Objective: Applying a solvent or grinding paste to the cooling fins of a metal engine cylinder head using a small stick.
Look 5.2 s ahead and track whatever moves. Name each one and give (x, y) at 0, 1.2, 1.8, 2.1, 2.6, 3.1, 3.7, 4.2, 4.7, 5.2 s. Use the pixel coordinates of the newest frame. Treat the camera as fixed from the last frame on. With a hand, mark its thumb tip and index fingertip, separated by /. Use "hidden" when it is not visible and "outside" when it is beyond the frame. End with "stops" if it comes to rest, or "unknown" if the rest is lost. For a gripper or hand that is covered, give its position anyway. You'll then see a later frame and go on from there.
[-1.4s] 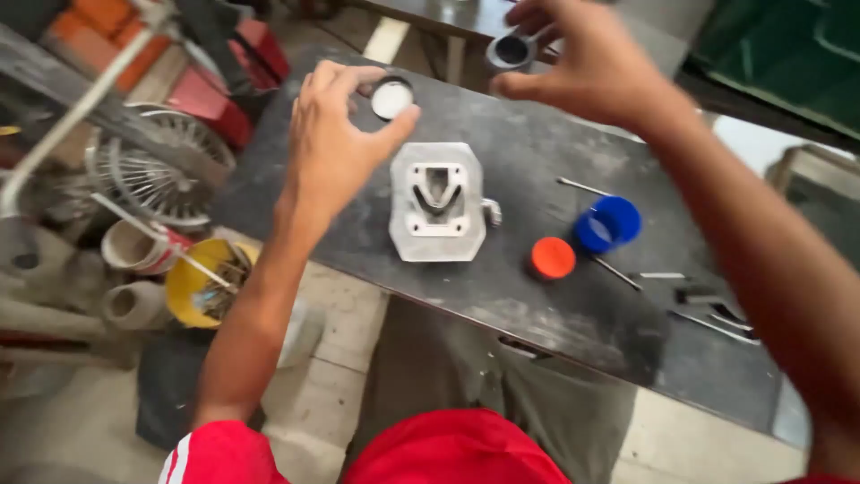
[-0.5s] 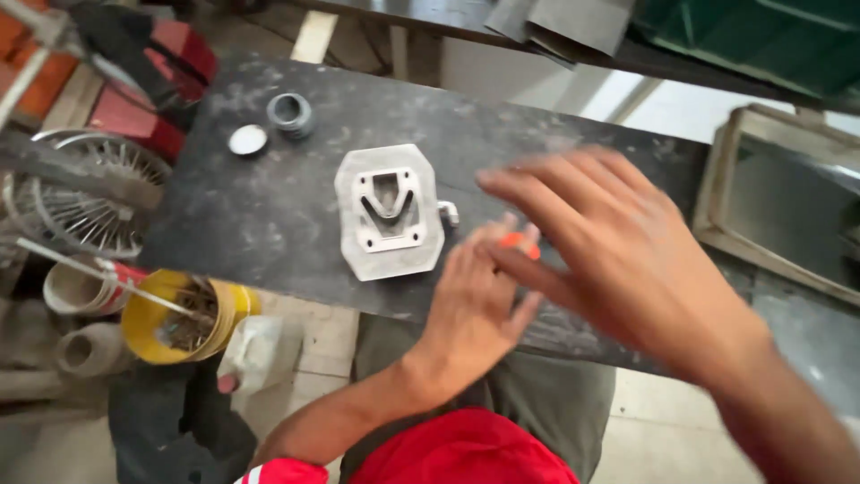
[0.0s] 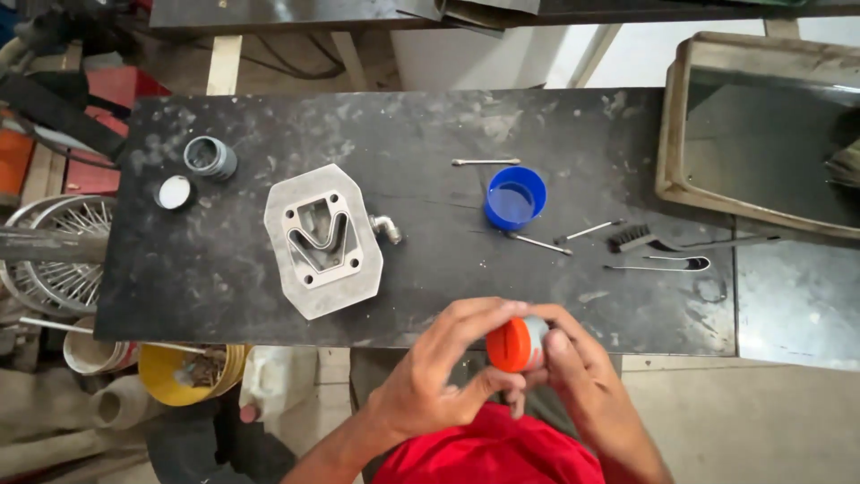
orange lid with white liner: (508, 344) (518, 344) (488, 322) (472, 285) (474, 266) stops
small jar of light grey paste with orange label: (535, 342) (548, 343) (546, 338) (551, 341) (528, 328) (500, 329) (475, 309) (475, 310) (470, 313) (465, 312)
bent flat metal strip: (668, 263) (668, 263) (668, 263) (668, 263) (668, 263) (668, 263) (668, 263) (640, 270) (639, 277) (629, 306)
left hand: (515, 370)/(510, 309) (507, 351)/(531, 332) (509, 366)/(494, 289) (486, 310)/(468, 265) (541, 355)/(515, 288) (520, 332)/(496, 286) (490, 313)/(459, 271) (499, 319)/(458, 270) (497, 319)/(453, 268) (460, 302)/(455, 292)
right hand: (550, 337)/(512, 317) (554, 343)/(529, 326) (543, 367)/(569, 326) (529, 373)/(558, 306) (523, 361)/(553, 299) (571, 316)/(582, 270) (667, 270)/(672, 242) (658, 279)/(663, 271) (666, 293)/(674, 278) (631, 320)/(667, 327)

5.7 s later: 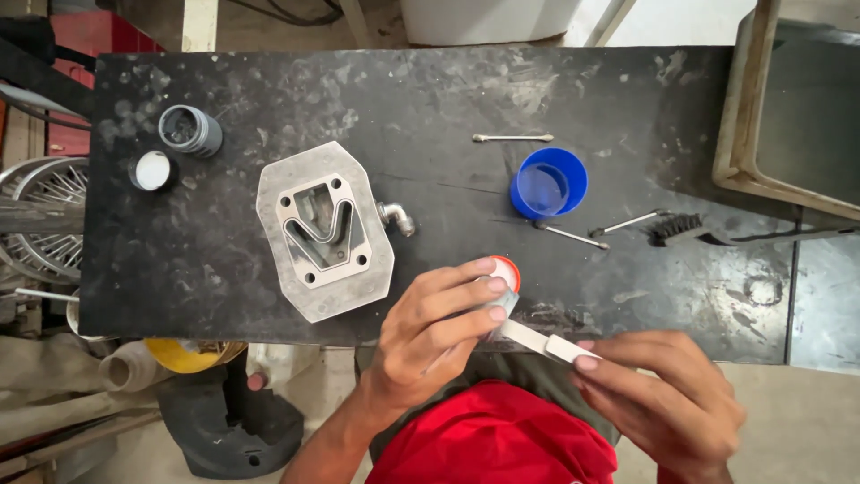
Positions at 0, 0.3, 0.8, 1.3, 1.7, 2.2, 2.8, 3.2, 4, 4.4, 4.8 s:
small jar of light grey paste with orange label: (494, 309) (494, 310) (496, 311) (496, 310) (497, 311) (500, 311) (504, 313) (504, 313) (497, 319) (381, 388) (137, 260)
bent flat metal strip: (554, 347) (555, 345) (552, 346) (560, 342) (571, 334) (571, 328) (571, 316) (569, 326) (575, 352) (596, 330) (621, 303)
left hand: (481, 305)/(497, 314) (485, 302)/(498, 313) (485, 303)/(498, 312) (480, 303)/(498, 308) (475, 300)/(499, 306) (478, 300)/(505, 301) (488, 301)/(513, 300) (487, 303)/(511, 301) (481, 306)/(507, 305) (432, 394)/(356, 333) (179, 254)/(124, 244)
right hand: (577, 376)/(586, 358) (576, 373)/(586, 356) (571, 375)/(581, 355) (584, 364)/(580, 350) (595, 354)/(602, 349) (591, 348)/(613, 337) (598, 323)/(599, 313) (592, 329)/(591, 320) (610, 332)/(582, 351) (637, 324)/(614, 326) (657, 309)/(649, 307)

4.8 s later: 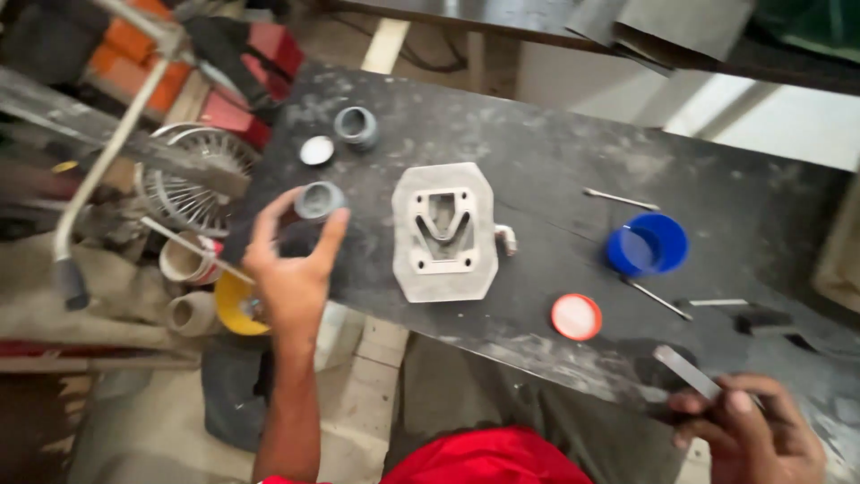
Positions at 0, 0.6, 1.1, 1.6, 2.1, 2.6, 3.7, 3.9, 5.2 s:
small jar of light grey paste with orange label: (317, 204) (393, 193) hidden hidden hidden hidden hidden hidden hidden
bent flat metal strip: (693, 376) (768, 461) outside outside outside outside outside outside outside
left hand: (338, 211)/(304, 191) (468, 358)/(457, 346) outside outside (819, 481)/outside (814, 478)/outside (812, 477)/outside (807, 475)/outside (816, 480)/outside
right hand: (731, 393)/(722, 390) outside/(760, 442) outside outside outside outside outside outside outside

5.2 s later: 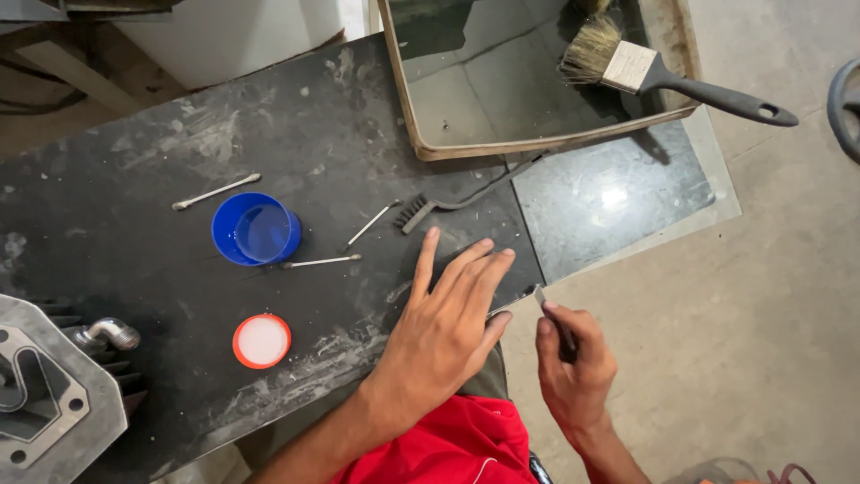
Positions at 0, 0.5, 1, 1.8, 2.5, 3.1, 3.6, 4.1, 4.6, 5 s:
bent flat metal strip: (551, 313) (548, 330) (544, 311) (541, 313) (567, 311) (569, 312) (565, 310) (551, 312) (489, 261) (432, 239)
left hand: (508, 310)/(511, 257) (507, 309)/(509, 256) (507, 310)/(510, 258) (508, 310)/(510, 257) (523, 305)/(531, 297) (525, 293)/(525, 304) (493, 325)/(492, 316) (445, 343)/(430, 345) (383, 373)/(380, 367) (349, 366)/(336, 369)
right hand: (547, 324)/(553, 309) (549, 339)/(551, 326) (558, 318)/(549, 324) (556, 318)/(546, 322) (579, 327)/(574, 317) (580, 326)/(574, 317) (577, 325)/(571, 315) (562, 327)/(557, 317) (503, 280)/(501, 267) (445, 252)/(441, 239)

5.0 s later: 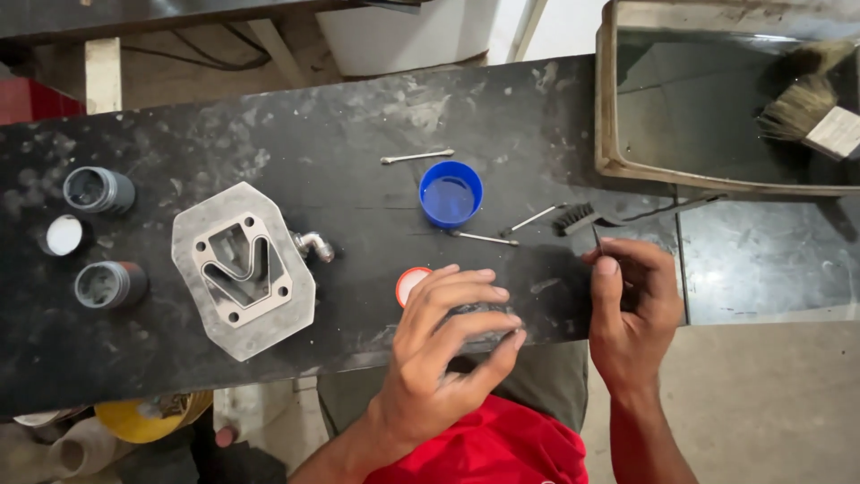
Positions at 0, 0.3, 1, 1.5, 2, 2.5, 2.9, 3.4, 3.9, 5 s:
bent flat metal strip: (598, 245) (598, 245) (595, 244) (595, 244) (596, 245) (623, 250) (688, 318) (699, 320) (703, 333) (605, 316)
left hand: (518, 328)/(510, 326) (516, 323)/(509, 317) (500, 326)/(484, 326) (471, 320)/(483, 313) (451, 323)/(468, 323) (503, 299)/(500, 286) (567, 265)/(565, 251) (425, 43)/(450, 88) (455, 115)/(540, 75) (452, 316)/(390, 249)
right hand: (609, 259)/(605, 248) (611, 259)/(606, 247) (606, 261)/(605, 249) (606, 261)/(604, 249) (605, 261)/(604, 249) (631, 269)/(632, 257) (698, 338)/(696, 325) (712, 339)/(704, 326) (714, 353)/(708, 339) (625, 329)/(607, 315)

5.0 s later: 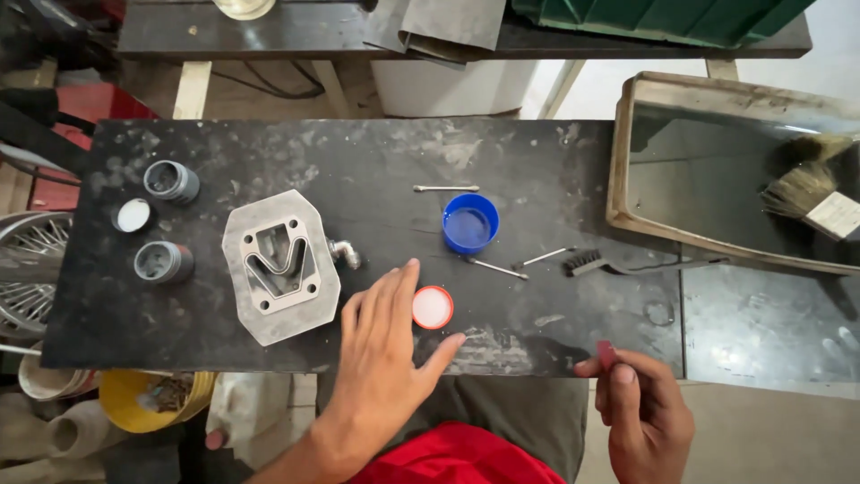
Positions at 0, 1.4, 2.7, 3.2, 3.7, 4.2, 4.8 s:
bent flat metal strip: (606, 356) (583, 114) (450, 323) (458, 343) (467, 348) (460, 317) (445, 314)
left hand: (461, 334)/(414, 264) (377, 377)/(366, 353) (427, 348)/(382, 299) (432, 321)/(380, 277) (440, 334)/(381, 271) (439, 322)/(390, 279) (436, 321)/(387, 282)
right hand: (625, 370)/(608, 356) (569, 142)/(586, 130) (454, 321)/(442, 305) (480, 310)/(439, 298) (485, 329)/(439, 305) (472, 337)/(457, 308) (466, 338)/(451, 311)

